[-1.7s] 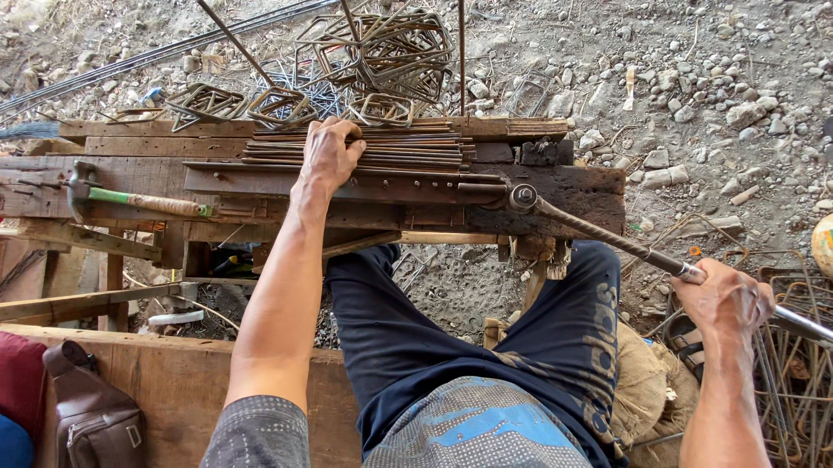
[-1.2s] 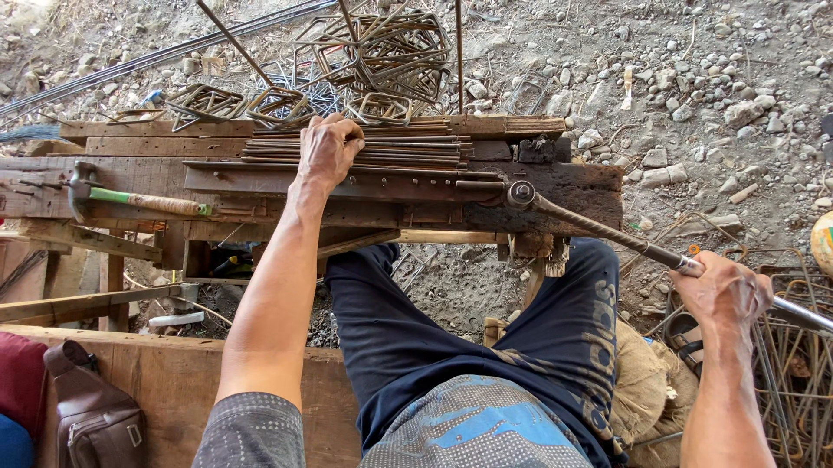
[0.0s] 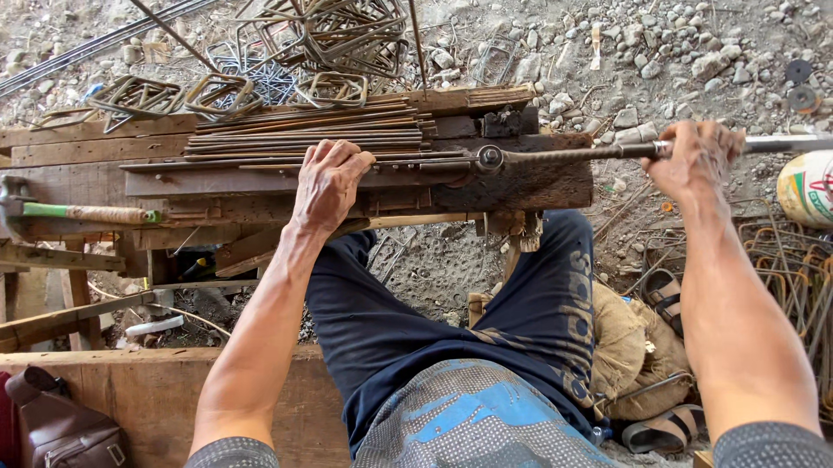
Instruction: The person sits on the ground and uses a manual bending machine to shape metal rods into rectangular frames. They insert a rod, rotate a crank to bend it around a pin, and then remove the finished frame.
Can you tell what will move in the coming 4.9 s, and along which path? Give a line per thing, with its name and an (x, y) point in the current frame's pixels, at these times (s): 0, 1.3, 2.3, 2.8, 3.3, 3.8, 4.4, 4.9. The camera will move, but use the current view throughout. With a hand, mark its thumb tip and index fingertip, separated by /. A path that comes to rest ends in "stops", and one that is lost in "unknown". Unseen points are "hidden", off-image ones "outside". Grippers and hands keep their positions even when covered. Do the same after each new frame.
long metal bending lever with chrome handle: (651, 151) (596, 53) (625, 80) (654, 236) (644, 317) (665, 244) (672, 187) (599, 103)
thin steel rod: (354, 164) (360, 158) (361, 163) (373, 159) (369, 158) (375, 167) (406, 163) (510, 198)
left hand: (359, 162)/(372, 158) (362, 161)/(373, 157) (363, 168)/(360, 158) (365, 164)/(363, 153) (365, 166)/(365, 156) (357, 160)/(363, 164) (381, 191)/(385, 183) (517, 233)/(518, 211)
right hand: (639, 162)/(667, 141) (608, 76)/(604, 60) (612, 99)/(648, 98) (623, 216)/(672, 238) (629, 284)/(639, 291) (633, 237)/(672, 209) (652, 197)/(681, 145) (523, 268)/(508, 267)

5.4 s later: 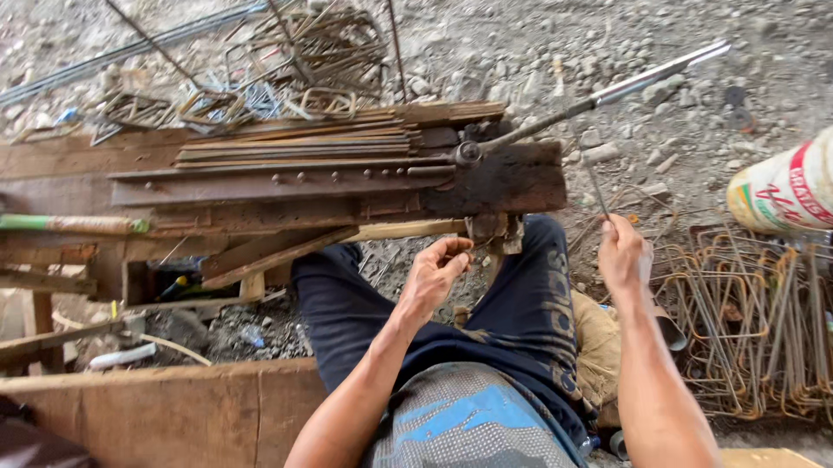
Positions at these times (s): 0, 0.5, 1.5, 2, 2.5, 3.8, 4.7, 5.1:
long metal bending lever with chrome handle: (592, 101) (592, 101) (592, 101) (592, 101) (561, 64) (619, 177) (611, 274) (625, 219)
thin steel rod: (605, 214) (599, 179) (477, 163) (482, 162) (504, 158) (485, 224) (447, 233) (455, 238)
left hand: (468, 258)/(472, 244) (424, 246)/(429, 234) (413, 187)/(408, 166) (407, 179)/(409, 162) (405, 172)/(406, 160) (495, 240)/(510, 236) (447, 249)/(460, 249) (464, 298)/(470, 298)
right hand: (608, 224)/(603, 219) (597, 182)/(597, 175) (550, 167)/(543, 168) (549, 136)/(547, 133) (574, 100)/(564, 86) (596, 185)/(629, 188) (594, 259)/(615, 275) (602, 218)/(629, 227)

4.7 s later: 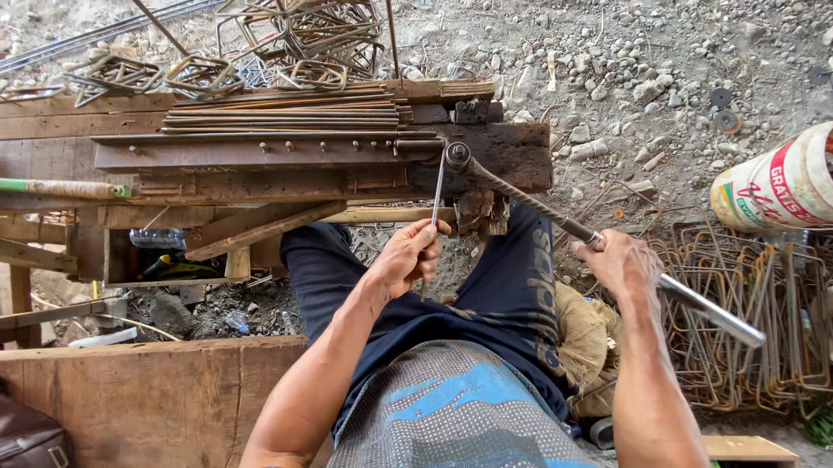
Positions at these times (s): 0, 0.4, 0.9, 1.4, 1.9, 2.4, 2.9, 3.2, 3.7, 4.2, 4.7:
long metal bending lever with chrome handle: (592, 239) (608, 198) (610, 185) (609, 191) (596, 183) (561, 41) stops
thin steel rod: (436, 208) (443, 212) (454, 190) (411, 212) (406, 208) (413, 211) (437, 156) (440, 142) (440, 135) (448, 194) (448, 165)
left hand: (435, 225)/(448, 225) (450, 271)/(456, 272) (458, 212)/(467, 213) (430, 283)/(426, 283) (431, 274)/(428, 279) (446, 283)/(440, 282) (412, 218)/(413, 207) (397, 183)/(389, 159) (399, 171)/(389, 146) (407, 154)/(398, 139) (408, 146)/(396, 144)
right hand: (579, 241)/(599, 257) (588, 204)/(614, 213) (595, 189)/(612, 205) (593, 196)/(612, 211) (570, 204)/(594, 173) (444, 237)/(445, 222) (495, 174)/(493, 176) (490, 146)/(488, 147) (486, 143)/(483, 144) (441, 225)/(455, 198) (440, 164)/(437, 169)

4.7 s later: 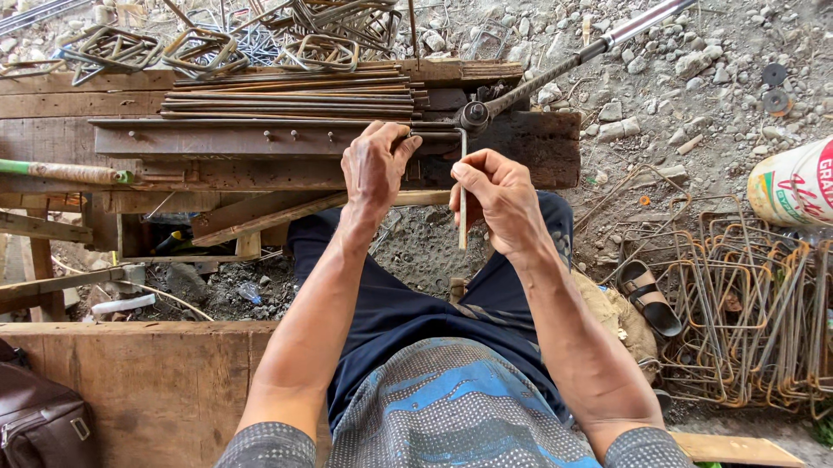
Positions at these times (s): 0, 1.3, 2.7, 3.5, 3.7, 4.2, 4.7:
long metal bending lever with chrome handle: (600, 47) (600, 47) (600, 47) (600, 47) (600, 47) (584, 26) (609, 35)
thin steel rod: (463, 162) (464, 192) (452, 166) (453, 130) (453, 131) (464, 130) (462, 132)
left hand: (422, 137)/(409, 133) (461, 276)/(468, 301) (406, 216)/(400, 181) (410, 177)/(405, 151) (419, 189)/(405, 148) (418, 188)/(405, 144) (412, 189)/(398, 147)
right hand: (455, 167)/(452, 171) (458, 214)/(460, 191) (494, 169)/(489, 167) (494, 128)/(500, 133) (496, 132)/(498, 134) (589, 68)/(571, 49) (591, 71)/(622, 67)

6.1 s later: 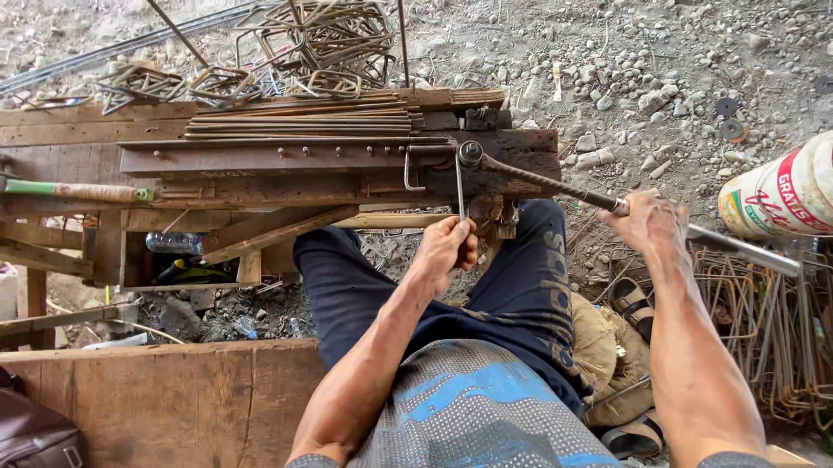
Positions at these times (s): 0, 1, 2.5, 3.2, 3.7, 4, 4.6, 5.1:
long metal bending lever with chrome handle: (616, 207) (609, 228) (613, 194) (612, 188) (612, 193) (614, 194) (615, 179) (592, 111)
thin steel rod: (458, 169) (459, 170) (456, 166) (439, 120) (422, 139) (424, 138) (430, 139) (435, 142)
left hand: (468, 223)/(474, 230) (458, 239)/(461, 246) (424, 219)/(414, 172) (405, 115)/(406, 107) (439, 188)/(435, 156) (441, 185)/(437, 154) (450, 191)/(449, 166) (451, 195)/(457, 170)
right hand: (597, 210)/(626, 224) (592, 234)/(614, 247) (611, 193)/(623, 218) (607, 191)/(618, 206) (601, 196)/(620, 210) (604, 194)/(623, 209) (603, 182)/(625, 192) (595, 115)/(606, 123)

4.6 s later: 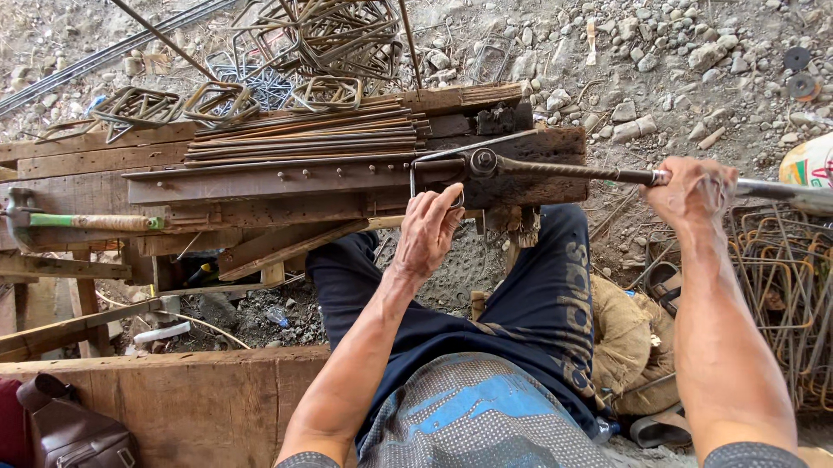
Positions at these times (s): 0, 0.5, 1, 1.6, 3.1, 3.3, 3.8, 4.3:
long metal bending lever with chrome handle: (653, 178) (628, 100) (595, 63) (602, 70) (636, 248) (634, 256) (642, 229) (644, 226)
left hand: (460, 211)/(458, 184) (462, 213)/(467, 187) (453, 214)/(466, 188) (453, 211)/(456, 205) (462, 216)/(458, 215) stops
right hand: (639, 179)/(665, 191) (632, 99)/(645, 110) (600, 70)/(606, 65) (599, 83)/(617, 74) (625, 250)/(648, 262) (622, 258)/(641, 268) (626, 232)/(650, 243) (630, 227)/(652, 238)

